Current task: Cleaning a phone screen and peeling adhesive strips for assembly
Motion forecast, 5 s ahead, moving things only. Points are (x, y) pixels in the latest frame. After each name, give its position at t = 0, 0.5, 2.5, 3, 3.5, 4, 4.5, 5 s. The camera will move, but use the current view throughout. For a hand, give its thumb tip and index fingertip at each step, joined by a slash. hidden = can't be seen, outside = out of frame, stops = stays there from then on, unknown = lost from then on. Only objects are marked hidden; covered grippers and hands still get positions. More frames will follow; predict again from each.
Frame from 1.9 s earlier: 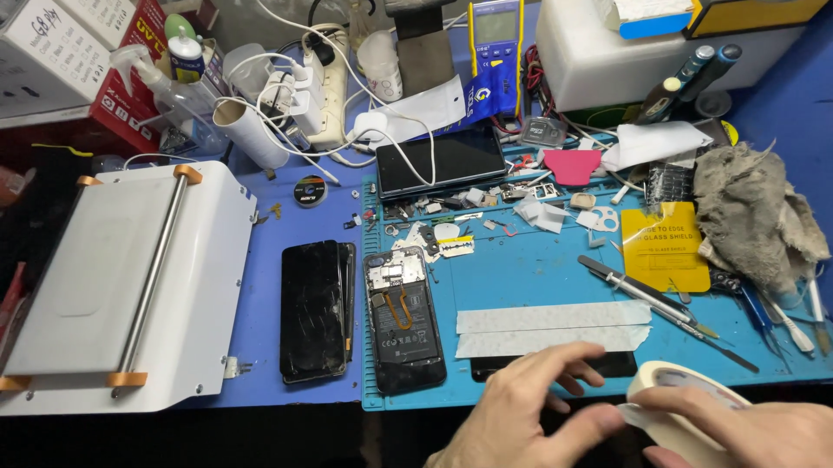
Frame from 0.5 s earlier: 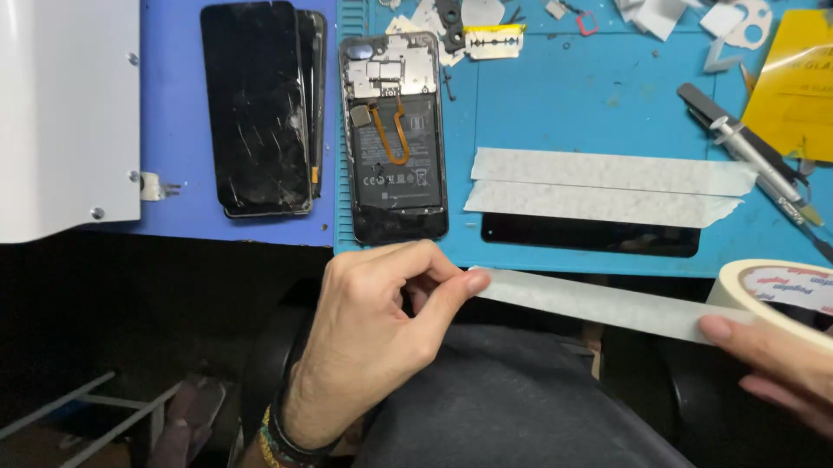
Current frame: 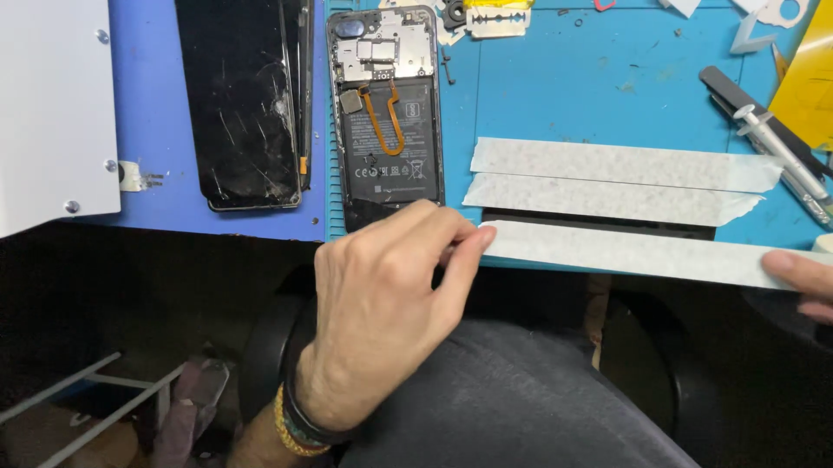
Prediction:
masking tape roll: hidden hidden (814, 249) (812, 248) (808, 243) (805, 240) (801, 237) hidden
left hand: (485, 226)/(459, 253) (483, 219)/(450, 260) (487, 216)/(458, 258) (486, 216)/(458, 257) (485, 214)/(459, 256) (476, 216)/(462, 264) (443, 250)/(470, 278) (474, 237)/(473, 253)

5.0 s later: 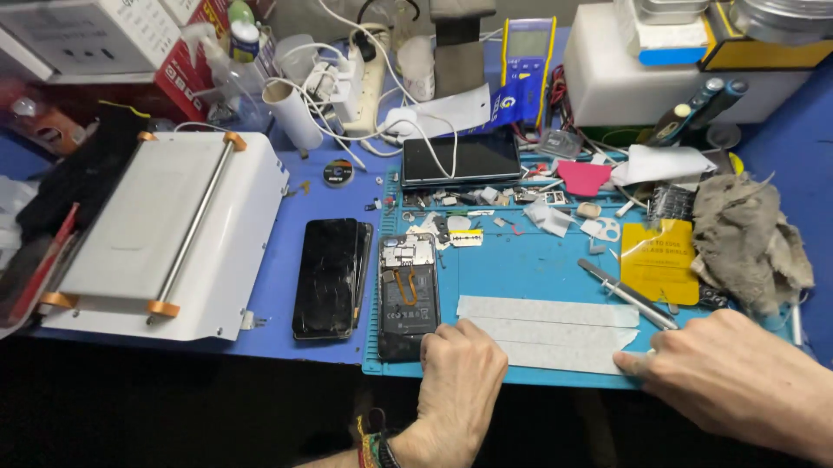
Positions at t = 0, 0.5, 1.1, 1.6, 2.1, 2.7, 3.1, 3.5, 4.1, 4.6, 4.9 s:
masking tape roll: hidden hidden hidden hidden (678, 361) (681, 355) (683, 356) (679, 349) (688, 352) (699, 342) (739, 340)
left hand: (461, 347)/(463, 362) (468, 355)/(479, 370) (457, 350)/(454, 335) (434, 357)/(430, 327) (509, 409)/(488, 341) (607, 451)/(594, 353) (543, 419)/(502, 327) (628, 451)/(604, 339) (601, 376)/(605, 335) (595, 369)/(607, 331) (593, 370)/(609, 332)
right hand: (656, 379)/(639, 366) (655, 378)/(649, 365) (648, 383)/(650, 367) (660, 391)/(636, 356) (670, 401)/(633, 357) (662, 399)/(625, 356) (676, 402)/(623, 351) (658, 394)/(618, 350) (657, 391)/(660, 353) (669, 358)/(690, 369) (696, 370)/(715, 382)

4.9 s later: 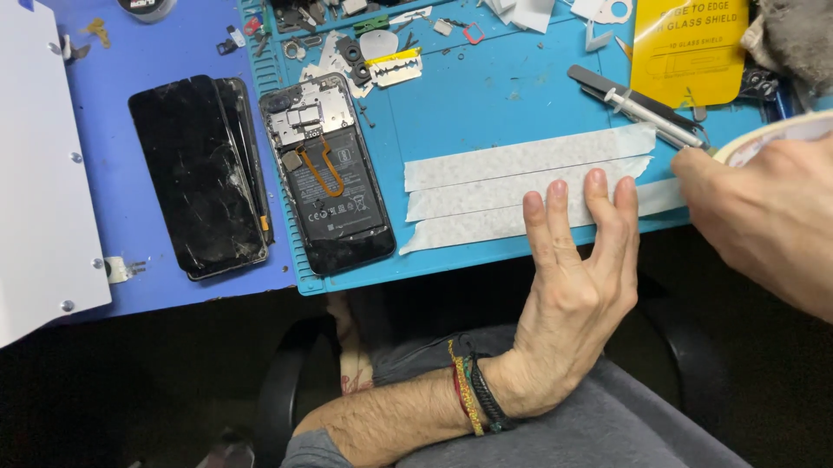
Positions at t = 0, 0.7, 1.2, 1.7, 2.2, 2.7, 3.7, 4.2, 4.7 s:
masking tape roll: (781, 140) (815, 151) (832, 156) (806, 164) (806, 262) (689, 338) outside hidden hidden
left hand: (605, 238)/(627, 180) (671, 194)/(660, 165) (676, 179)/(664, 178) (667, 188)/(657, 192) (662, 180)/(659, 189) (655, 178)/(687, 146) (592, 354)/(603, 353) unknown
right hand: (713, 190)/(735, 201) (699, 187)/(711, 175) (693, 182)/(725, 192) (710, 194)/(706, 209) (707, 277)/(686, 267) (653, 341)/(661, 291) outside unknown

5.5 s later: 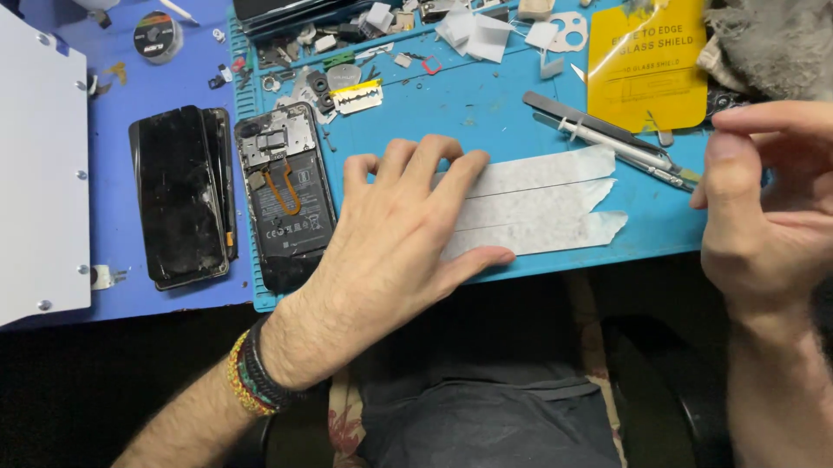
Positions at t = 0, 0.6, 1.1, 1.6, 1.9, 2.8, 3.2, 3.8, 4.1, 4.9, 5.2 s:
phone screen covered with masking tape: (501, 208) (501, 208) (501, 208) (501, 208) (501, 208) (501, 208) (501, 208) (501, 208) (496, 203) (300, 126) (332, 272)
left hand: (509, 259)/(480, 165) (605, 344)/(564, 209) (553, 331)/(508, 211) (478, 314)/(432, 224) (465, 314)/(429, 226) (421, 311)/(391, 263) (449, 348)/(404, 224) (467, 317)/(410, 192) (533, 245)/(502, 143) (394, 149)/(360, 90) (277, 205)/(371, 209)
right hand: (730, 131)/(729, 120) (705, 147)/(702, 135) (607, 198)/(599, 172) (523, 313)/(515, 206) (502, 311)/(494, 207) (480, 265)/(469, 171) (510, 280)/(503, 210) (506, 279)/(502, 220) (548, 316)/(536, 273) outside (776, 164)/(785, 123)

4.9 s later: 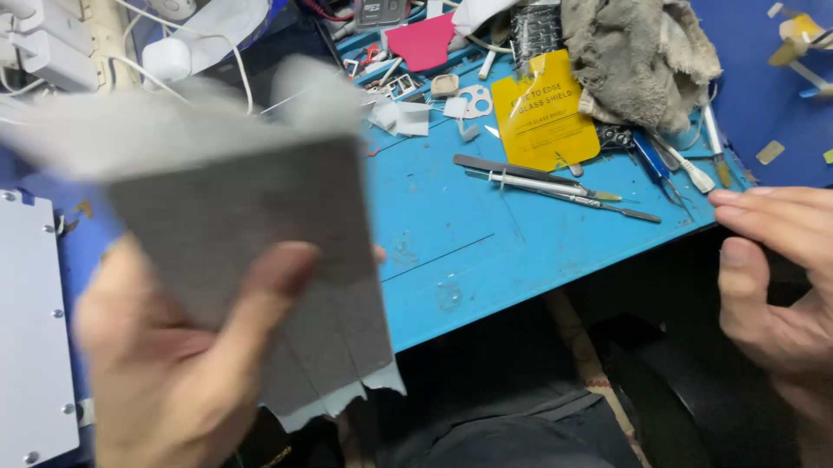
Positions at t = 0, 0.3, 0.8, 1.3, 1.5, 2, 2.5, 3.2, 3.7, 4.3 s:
phone screen covered with masking tape: (260, 254) (323, 358) (396, 312) (400, 322) (399, 326) (399, 329) (397, 333) (438, 349) (403, 322) (404, 330)
yellow glass shield sheet: (544, 114) (544, 114) (544, 114) (530, 105) (554, 56) outside outside (619, 19) (548, 61) (581, 61)
grey cloth rag: (638, 55) (638, 55) (638, 55) outside outside hidden hidden outside (653, 22) (700, 38)
left hand: (340, 265)/(304, 220) (253, 318)/(339, 298) (333, 267)/(398, 263) (341, 275)/(396, 258) (342, 279)/(400, 265) (347, 285)/(402, 262) (342, 279)/(397, 264) (397, 324)/(440, 283) (450, 276)/(503, 271) (408, 293)/(441, 280)
right hand: (734, 237)/(723, 215) (655, 190)/(650, 158) (553, 170)/(508, 73) (564, 163)/(542, 46) (602, 94)/(593, 34) outside outside/(749, 1) (652, 77)/(643, 39) (604, 110)/(634, 104) (677, 170)/(697, 110)

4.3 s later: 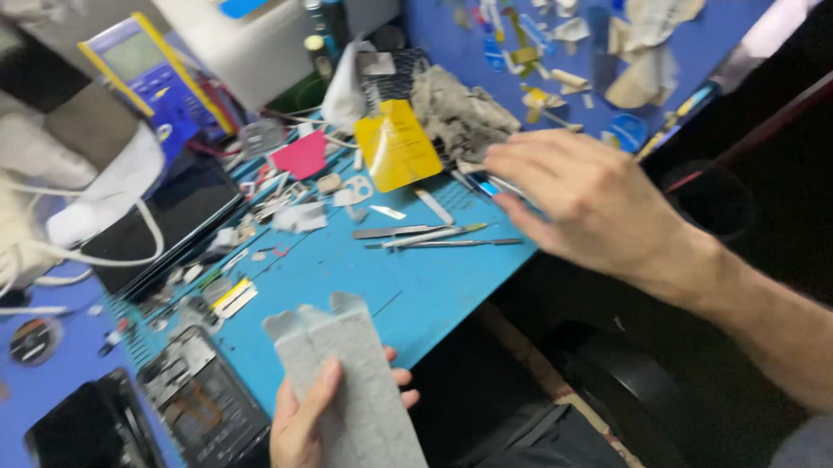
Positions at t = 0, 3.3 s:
phone screen covered with masking tape: (351, 396) (328, 404)
right hand: (491, 198)/(481, 157) (397, 102)/(425, 109)

